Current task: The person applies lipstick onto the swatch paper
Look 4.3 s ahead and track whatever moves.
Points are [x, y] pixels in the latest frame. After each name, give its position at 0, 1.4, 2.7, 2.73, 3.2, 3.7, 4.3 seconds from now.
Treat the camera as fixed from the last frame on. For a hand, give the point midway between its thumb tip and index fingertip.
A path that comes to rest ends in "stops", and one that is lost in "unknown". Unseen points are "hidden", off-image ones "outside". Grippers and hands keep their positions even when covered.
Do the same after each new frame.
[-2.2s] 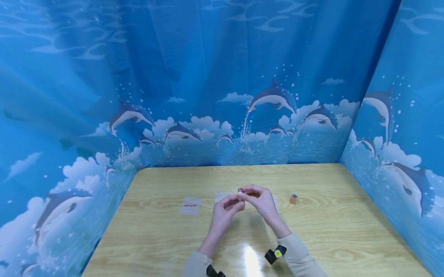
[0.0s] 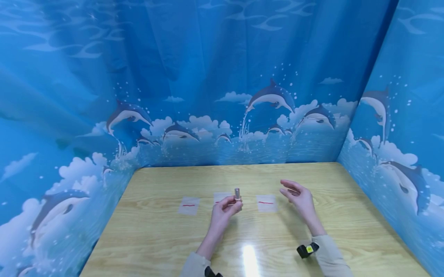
lipstick tube: [237, 196] [237, 197] [241, 198] [241, 198] [242, 199] [244, 200] [245, 202]
lipstick cap: hidden [293, 197] [274, 190] [273, 190] [265, 191] [256, 191] [251, 194]
left hand: [240, 200] [240, 200] [243, 202] [243, 202] [244, 203] [245, 204] [246, 206]
right hand: [281, 185] [290, 198] [271, 191] [270, 191] [263, 192] [254, 194] [249, 195]

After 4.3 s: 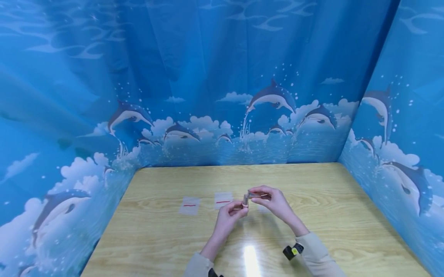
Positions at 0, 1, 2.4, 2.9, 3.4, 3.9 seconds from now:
lipstick tube: [246, 202] [247, 205] [246, 206] [248, 206] [262, 200] [278, 195]
lipstick cap: [252, 195] [250, 193] [247, 198] [249, 197] [263, 193] [280, 190]
left hand: [246, 206] [248, 209] [247, 206] [249, 205] [263, 201] [278, 196]
right hand: [250, 195] [248, 191] [244, 194] [247, 195] [261, 191] [278, 186]

